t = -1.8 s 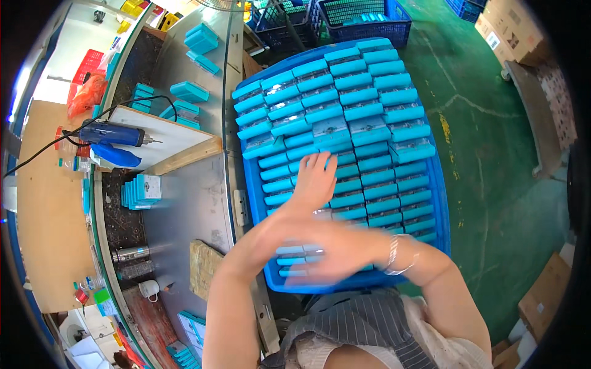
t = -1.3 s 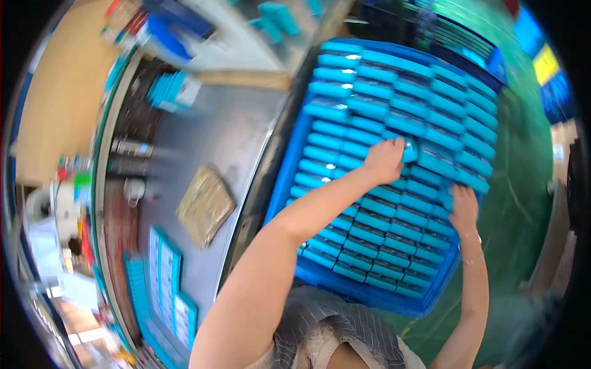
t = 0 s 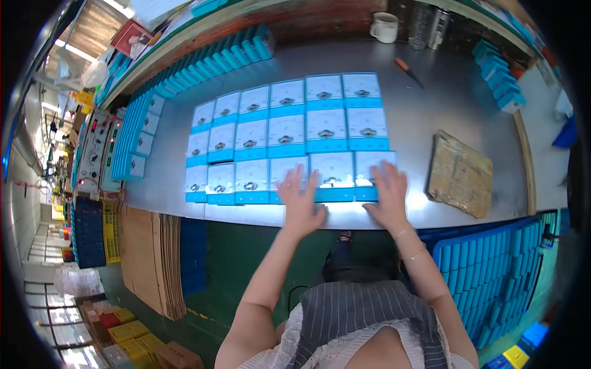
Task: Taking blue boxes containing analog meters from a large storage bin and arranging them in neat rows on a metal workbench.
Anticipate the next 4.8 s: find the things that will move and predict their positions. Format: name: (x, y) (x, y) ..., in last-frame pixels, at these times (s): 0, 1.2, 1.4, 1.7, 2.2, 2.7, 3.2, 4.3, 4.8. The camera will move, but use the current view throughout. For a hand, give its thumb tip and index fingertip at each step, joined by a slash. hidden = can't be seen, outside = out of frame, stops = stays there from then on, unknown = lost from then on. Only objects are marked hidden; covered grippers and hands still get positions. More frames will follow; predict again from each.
blue analog meter: (196, 183) (190, 145) (183, 157) stops
blue analog meter: (221, 182) (214, 144) (205, 153) stops
blue analog meter: (251, 180) (242, 146) (231, 153) stops
blue analog meter: (288, 178) (272, 146) (266, 158) stops
blue analog meter: (332, 175) (321, 145) (295, 117) stops
blue analog meter: (374, 173) (362, 146) (340, 116) stops
blue analog meter: (511, 215) (511, 215) (511, 215) (511, 215) (511, 215) (511, 215) (511, 215) (467, 202) (472, 234)
blue analog meter: hidden hidden hidden hidden (494, 221) (491, 239) (411, 151) (279, 162) (279, 162)
blue analog meter: hidden hidden hidden (480, 325) (461, 314) (453, 314) (471, 196) (327, 163) (327, 163)
blue analog meter: hidden hidden hidden hidden (475, 286) (475, 286) hidden (457, 292) (465, 301)
left hand: (319, 205)/(310, 172) (240, 169)/(209, 138) (223, 147)/(196, 129) (308, 146)/(309, 132) (462, 233)/(479, 234) (461, 230)/(473, 219) (373, 159)/(374, 141) (446, 204)/(467, 200) (459, 228)/(470, 227)
right hand: (371, 201)/(376, 169) (354, 177)/(380, 135) (334, 170)/(372, 133) (387, 228)/(410, 211) (432, 319)/(447, 313) (429, 321)/(443, 315) (440, 213)/(462, 207) (450, 300)/(465, 293) (457, 306)/(470, 306)

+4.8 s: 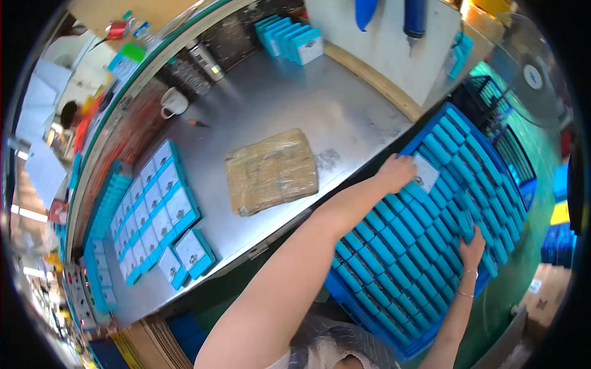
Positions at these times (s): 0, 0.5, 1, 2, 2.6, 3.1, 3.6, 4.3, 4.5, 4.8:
blue analog meter: (420, 175) (413, 171) (383, 187) (164, 298) (184, 302) (178, 312) (165, 312) (146, 304) stops
blue analog meter: (173, 268) (173, 268) (173, 268) (173, 268) (173, 268) (193, 303) (177, 302) (153, 298) stops
blue analog meter: (195, 253) (195, 253) (195, 253) (195, 253) (195, 253) (212, 303) (191, 304) (162, 292) stops
blue analog meter: (467, 226) (414, 294) (443, 256) (278, 240) (307, 210) (258, 275) (202, 293) (170, 263) stops
left hand: (402, 183)/(411, 173) (394, 204)/(419, 170) (366, 190)/(364, 167) (198, 306)/(186, 299) (241, 296)/(224, 276) (254, 292)/(222, 286) (200, 293)/(181, 294) (207, 271)/(183, 265) (204, 249)/(183, 241) (292, 217)/(289, 198)
right hand: (463, 238)/(475, 226) (416, 305)/(428, 292) (441, 269)/(452, 259) (329, 226)/(307, 210) (353, 204)/(328, 183) (315, 272)/(297, 243) (266, 287)/(238, 267) (312, 266)/(310, 237) (321, 266)/(324, 248) (336, 257)/(341, 246)

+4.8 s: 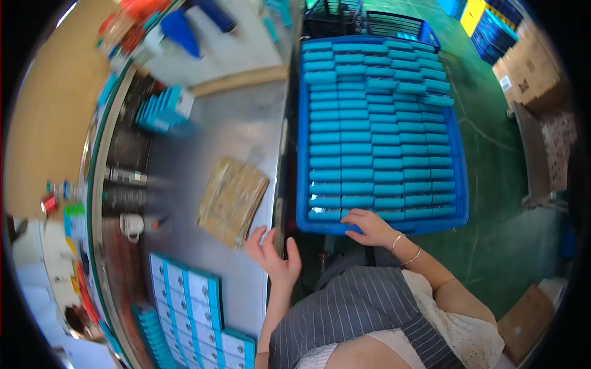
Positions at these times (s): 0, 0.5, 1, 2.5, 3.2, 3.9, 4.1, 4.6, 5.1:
blue analog meter: hidden (347, 111) (322, 104) (362, 208) (302, 241) (281, 307) (280, 324) outside outside
blue analog meter: hidden (415, 126) (393, 120) (391, 195) (368, 181) (290, 209) (288, 283) (266, 347) (266, 347)
left hand: (292, 240)/(276, 231) (341, 148)/(341, 130) (320, 114)/(322, 106) (340, 215)/(349, 199) (303, 231)/(301, 219) (311, 273)/(292, 267) (305, 293)/(284, 293) (310, 288)/(294, 281) (309, 249)/(309, 237)
right hand: (351, 234)/(347, 223) (415, 158)/(420, 138) (379, 122)/(380, 122) (376, 215)/(376, 202) (375, 164)/(368, 155) (317, 172)/(302, 157) (312, 233)/(292, 236) (339, 261)/(325, 257) (354, 238)/(351, 232)

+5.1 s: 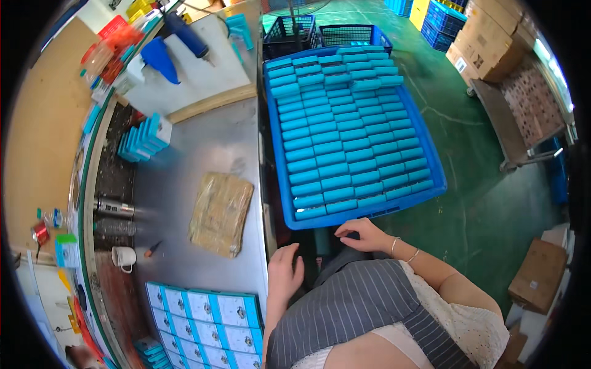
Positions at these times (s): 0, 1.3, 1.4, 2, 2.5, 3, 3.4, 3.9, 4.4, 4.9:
blue analog meter: outside outside outside outside outside outside outside (216, 364) outside outside
blue analog meter: (194, 364) (194, 364) (194, 364) (194, 364) outside outside outside (209, 336) outside outside
blue analog meter: (162, 320) (162, 320) (162, 320) (162, 320) (202, 320) (195, 307) (197, 305) (201, 282) (196, 311) (194, 334)
blue analog meter: (156, 297) (156, 297) (156, 297) (156, 297) (192, 295) (188, 280) (189, 275) (194, 247) (188, 283) (185, 306)
blue analog meter: outside outside outside outside outside outside outside (249, 368) outside outside
blue analog meter: outside outside outside outside outside outside outside (245, 338) outside outside
blue analog meter: (183, 327) (183, 327) (183, 327) (183, 327) (229, 359) (227, 346) (229, 338) (237, 293) (229, 347) (223, 354)
blue analog meter: (177, 303) (177, 303) (177, 303) (177, 303) (226, 303) (222, 287) (224, 280) (233, 244) (222, 288) (217, 309)
blue analog meter: outside outside outside outside outside outside outside (288, 339) outside outside
blue analog meter: (209, 335) (209, 335) (209, 335) (209, 335) (263, 365) (265, 354) (267, 344) (283, 292) (266, 355) (259, 352)
blue analog meter: (203, 307) (203, 307) (203, 307) (203, 307) (255, 335) (257, 323) (259, 310) (276, 251) (259, 323) (254, 317)
blue analog meter: hidden outside outside (338, 366) (346, 363) (341, 358) (341, 356) (338, 357) (332, 366) outside
blue analog meter: outside outside outside outside outside outside outside (332, 342) outside outside
blue analog meter: (242, 339) (242, 339) (242, 339) (242, 339) outside (304, 362) (308, 351) (331, 293) (305, 364) (302, 349)
blue analog meter: (238, 311) (238, 311) (238, 311) (238, 311) (295, 340) (301, 330) (303, 316) (323, 251) (302, 330) (299, 312)
left hand: (300, 259)/(297, 247) (311, 356)/(290, 368) (309, 359)/outside outside outside outside outside unknown
right hand: (342, 241)/(338, 236) (277, 236)/(276, 242) (266, 234)/(267, 241) (194, 257)/(189, 254) (193, 237)/(188, 254) (198, 257)/(184, 248) (193, 226)/(187, 240) (196, 251)/(185, 250) (193, 238)/(192, 249) (287, 282)/(268, 267)

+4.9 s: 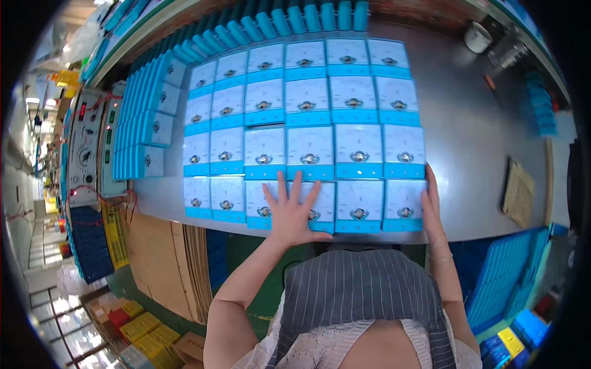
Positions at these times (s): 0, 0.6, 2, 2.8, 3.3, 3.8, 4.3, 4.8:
blue analog meter: (202, 78) (198, 76) hidden hidden hidden hidden hidden (181, 79)
blue analog meter: (231, 69) (225, 67) hidden hidden hidden hidden hidden (194, 75)
blue analog meter: (265, 62) (259, 59) hidden hidden hidden hidden hidden (224, 67)
blue analog meter: (306, 58) (297, 55) hidden hidden hidden hidden hidden (251, 62)
blue analog meter: (347, 56) (339, 52) hidden hidden hidden hidden hidden (290, 55)
blue analog meter: (389, 57) (381, 51) hidden hidden hidden hidden hidden (336, 51)
blue analog meter: (198, 113) (194, 110) hidden hidden hidden hidden hidden (172, 110)
blue analog meter: (227, 107) (221, 102) hidden hidden hidden hidden hidden (187, 107)
blue analog meter: (264, 101) (257, 96) hidden hidden hidden hidden hidden (218, 102)
blue analog meter: (307, 101) (298, 93) hidden hidden hidden hidden hidden (247, 98)
blue analog meter: (354, 99) (345, 91) hidden hidden hidden hidden hidden (290, 92)
blue analog meter: (397, 101) (394, 94) hidden hidden hidden hidden hidden (362, 92)
blue analog meter: (196, 154) (192, 150) hidden hidden hidden hidden hidden (170, 145)
blue analog meter: (226, 150) (221, 145) hidden hidden hidden hidden hidden (191, 144)
blue analog meter: (265, 152) (257, 143) hidden hidden hidden hidden hidden (215, 143)
blue analog meter: (310, 152) (301, 142) hidden hidden hidden hidden hidden (249, 142)
blue analog meter: (358, 150) (354, 143) hidden hidden hidden hidden hidden (316, 143)
blue analog meter: (404, 151) (396, 140) hidden hidden hidden hidden hidden (345, 137)
blue analog meter: (228, 198) (221, 191) hidden hidden hidden hidden hidden (195, 185)
blue analog meter: (262, 204) (251, 189) hidden hidden hidden hidden hidden (217, 188)
blue analog meter: (312, 207) (303, 196) hidden hidden hidden hidden hidden (253, 189)
blue analog meter: (359, 206) (352, 198) hidden hidden hidden hidden hidden (312, 195)
blue analog meter: (404, 205) (395, 194) hidden hidden hidden hidden hidden (355, 191)
blue analog meter: hidden hidden (542, 221) (542, 221) (542, 221) (530, 225) (570, 162) (419, 90)
blue analog meter: hidden hidden (528, 277) (528, 277) (528, 277) (511, 278) hidden (506, 166)
left hand: (330, 235)/(319, 183) (319, 216)/(302, 166) (455, 189)/(465, 167) (481, 229)/(492, 220) (503, 208)/(517, 205) (510, 221)/(516, 220) (537, 184)/(546, 167) (405, 104)/(418, 91)
right hand: (421, 188)/(425, 165) (398, 171)/(411, 147) (462, 237)/(469, 236) (434, 261)/(441, 263) (480, 272)/(496, 276) (486, 285)/(497, 276) (520, 263)/(531, 265) (462, 182)/(470, 162)

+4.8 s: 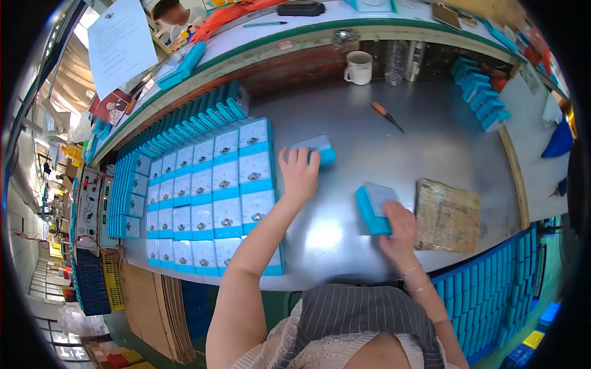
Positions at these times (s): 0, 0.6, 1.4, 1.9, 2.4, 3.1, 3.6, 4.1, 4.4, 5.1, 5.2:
blue analog meter: (312, 152) (293, 122) (293, 122) (293, 122) (293, 122) (293, 122) (293, 122) (293, 122) (293, 122) (305, 128) (307, 129)
blue analog meter: (378, 208) (304, 153) hidden hidden hidden (287, 161) stops
blue analog meter: (532, 229) (532, 229) (532, 229) (516, 223) (526, 147) (292, 211) (293, 201) stops
blue analog meter: (510, 293) (510, 293) (510, 293) (501, 272) (522, 284) (346, 251) (312, 243) (307, 240) (318, 239) (325, 259) (324, 260)
left hand: (309, 168)/(315, 153) (284, 156)/(279, 150) (477, 227)/(492, 221) (487, 224)/(497, 221) (456, 161)/(445, 112) (307, 214)/(307, 193) (279, 242)/(262, 224) (309, 274)/(300, 242) (313, 272)/(317, 245) (315, 273)/(328, 265) (312, 276)/(326, 268)
right hand: (386, 227)/(386, 205) (302, 186)/(298, 167) (479, 279)/(494, 276) (493, 273)/(497, 268) (494, 289)/(507, 287) (361, 262)/(350, 249) (327, 257)/(322, 235) (315, 252)/(312, 233) (337, 257)/(333, 238) (314, 112)/(319, 104) (311, 113)/(316, 107)

